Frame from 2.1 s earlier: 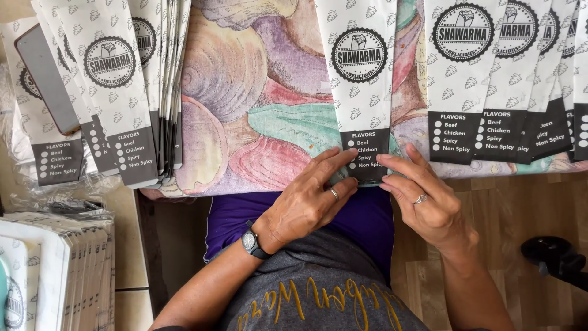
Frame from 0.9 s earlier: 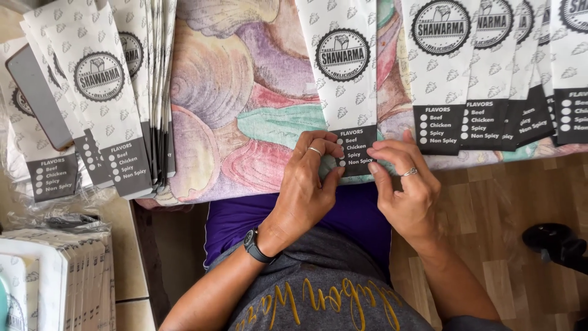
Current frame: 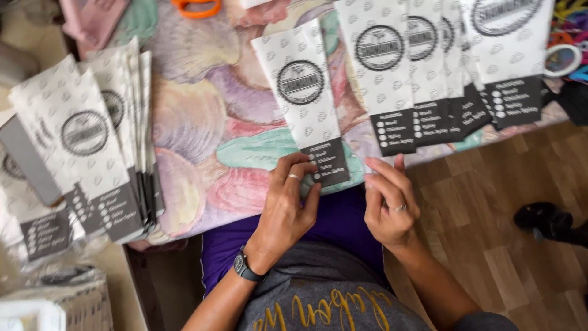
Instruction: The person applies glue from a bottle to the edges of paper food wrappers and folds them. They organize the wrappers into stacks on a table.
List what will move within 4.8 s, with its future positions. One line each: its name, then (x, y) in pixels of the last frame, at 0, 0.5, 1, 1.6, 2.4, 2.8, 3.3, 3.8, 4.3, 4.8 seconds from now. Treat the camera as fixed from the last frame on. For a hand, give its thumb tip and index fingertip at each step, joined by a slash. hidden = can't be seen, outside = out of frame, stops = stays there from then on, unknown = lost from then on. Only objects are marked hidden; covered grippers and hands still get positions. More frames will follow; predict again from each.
shawarma paper wrapper: (305, 104) (303, 105) (303, 105) (303, 105) (308, 99) (310, 98) (312, 106) (345, 94) (363, 86) (339, 70)
shawarma paper wrapper: (508, 35) (508, 35) (508, 35) (508, 35) (493, 34) (422, 70) (382, 116) (402, 111) (448, 72) (404, 82)
bunch of shawarma paper wrappers: (413, 66) (413, 66) (413, 66) (413, 66) (413, 66) (413, 66) (418, 58) (403, 64) (431, 50) (397, 77)
left hand: (317, 184)/(316, 170) (313, 197)/(311, 172) (269, 210)/(279, 195) (256, 214)/(244, 208) (313, 141)/(289, 102) (316, 135)/(286, 97) (319, 130)/(286, 94) (356, 121)/(323, 89) (364, 124)/(341, 86) (343, 104)/(339, 87)
right hand: (367, 174)/(362, 173) (381, 172)/(380, 169) (428, 160)/(428, 161) (562, 126)/(543, 129) (532, 98)/(534, 86) (418, 140)/(420, 121) (452, 86)/(475, 59) (420, 96)/(460, 64) (442, 86)/(465, 34) (421, 92)/(425, 68)

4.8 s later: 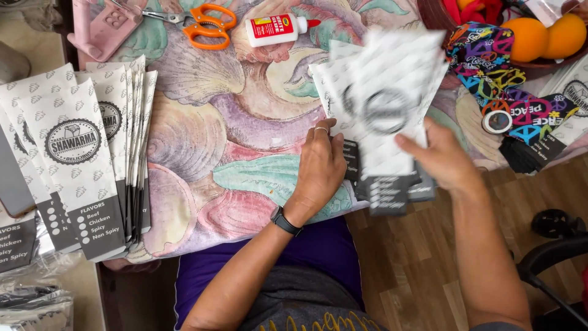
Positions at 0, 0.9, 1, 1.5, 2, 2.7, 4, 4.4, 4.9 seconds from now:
shawarma paper wrapper: (388, 124) (366, 149) (370, 149) (376, 148) (358, 139) (361, 132) hidden hidden hidden
bunch of shawarma paper wrappers: (386, 120) (368, 130) (369, 133) (368, 133) (356, 131) (359, 123) (322, 137) (323, 149) (318, 150)
left hand: (338, 137)/(334, 123) (357, 156)/(338, 146) (360, 158)/(341, 149) (365, 167)/(338, 130) (361, 164)/(333, 120) (348, 167)/(314, 131) (268, 150)/(232, 117) (268, 170)/(243, 113) (262, 140)/(219, 107)
right hand: (403, 134)/(405, 115) (395, 140)/(398, 112) (394, 142)/(415, 108) (388, 146)/(419, 107) (369, 149)/(394, 110) (364, 155)/(376, 121) (395, 163)/(410, 154) (385, 177)/(399, 150) (370, 170)/(384, 109)

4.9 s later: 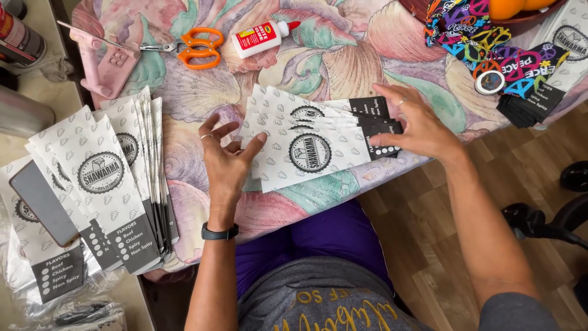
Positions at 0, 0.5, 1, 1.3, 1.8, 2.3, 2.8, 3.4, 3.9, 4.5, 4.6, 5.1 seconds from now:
bunch of shawarma paper wrappers: (317, 138) (316, 147) (325, 145) (325, 138) (338, 145) stops
left hand: (264, 139)/(220, 116) (280, 162)/(236, 106) (287, 156)/(241, 104) (291, 150)/(247, 102) (302, 159)/(266, 109) (303, 155)/(277, 113) (303, 156)/(278, 115) (301, 153)/(276, 111) stops
right hand: (370, 148)/(372, 88) (368, 165)/(365, 123) (378, 150)/(386, 111) (406, 118)/(411, 113) (416, 132)/(424, 115) (424, 127)/(420, 109) (424, 126)/(428, 116) (420, 132)/(431, 125) (418, 139)/(413, 127) (423, 144)/(426, 127) (426, 137)/(428, 129) (425, 135)/(427, 128)

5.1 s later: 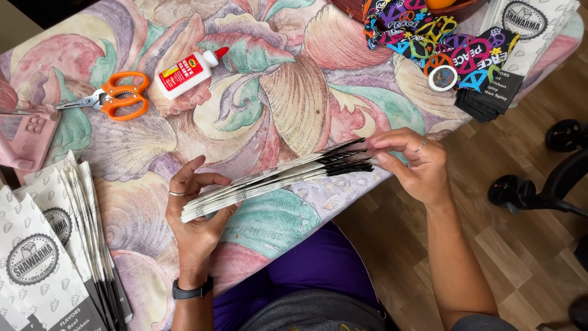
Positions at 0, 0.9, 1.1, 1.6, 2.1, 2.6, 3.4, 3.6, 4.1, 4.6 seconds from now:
right hand: (373, 154)/(374, 146) (365, 172)/(375, 168) (363, 176)/(375, 166) (367, 176)/(377, 168) (369, 176)/(378, 168) (370, 177)/(377, 167) (358, 174)/(374, 167) (354, 183)/(373, 163) (376, 161)/(380, 157) (363, 200)/(378, 122)

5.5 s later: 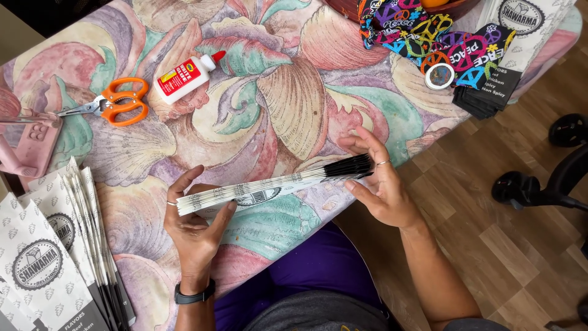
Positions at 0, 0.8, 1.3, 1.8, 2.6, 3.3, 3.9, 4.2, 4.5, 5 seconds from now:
bunch of shawarma paper wrappers: (274, 187) (315, 305) outside outside outside (287, 221) (265, 224) (296, 205) (566, 58) hidden
shawarma paper wrapper: (46, 279) (46, 279) (46, 279) (46, 279) (46, 279) (46, 279) (46, 279) (46, 279) (46, 279) (62, 270)
left hand: (234, 201)/(200, 170) (270, 323)/(274, 264) outside outside outside (211, 271)/(189, 251) (237, 239)/(220, 219) (198, 240)/(177, 227) outside (103, 268)/(61, 253)
right hand: (349, 181)/(357, 129) (415, 292)/(428, 255) outside outside outside (375, 182)/(386, 167) (320, 202)/(321, 171) (386, 200)/(348, 197) (583, 43)/outside unknown

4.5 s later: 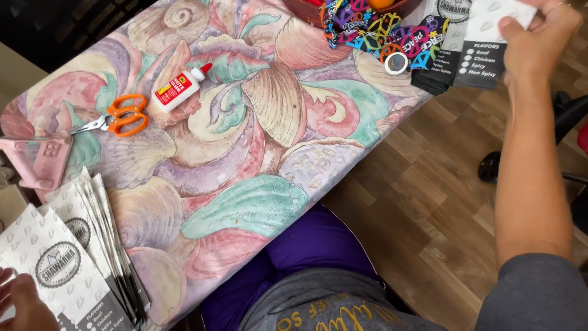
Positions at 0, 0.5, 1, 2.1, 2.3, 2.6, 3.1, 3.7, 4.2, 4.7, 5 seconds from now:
shawarma paper wrapper: (68, 279) (76, 266) (185, 190) (234, 149) (234, 149) (233, 151) (235, 150) (272, 115) (307, 84) stops
shawarma paper wrapper: hidden hidden (150, 181) (175, 183) (175, 183) (175, 183) (175, 183) (180, 179) (251, 131) (249, 137) (251, 137)
shawarma paper wrapper: hidden hidden (117, 206) (174, 169) stops
left hand: (20, 279)/(7, 269) (118, 259)/(79, 247) (221, 176)/(198, 162) (293, 207)/(289, 202) (294, 204)/(289, 201) (288, 199)/(285, 200) (285, 203)/(286, 200) (225, 233)/(224, 196) (286, 180)/(287, 165) (303, 199)/(296, 195) (298, 195)/(294, 195)

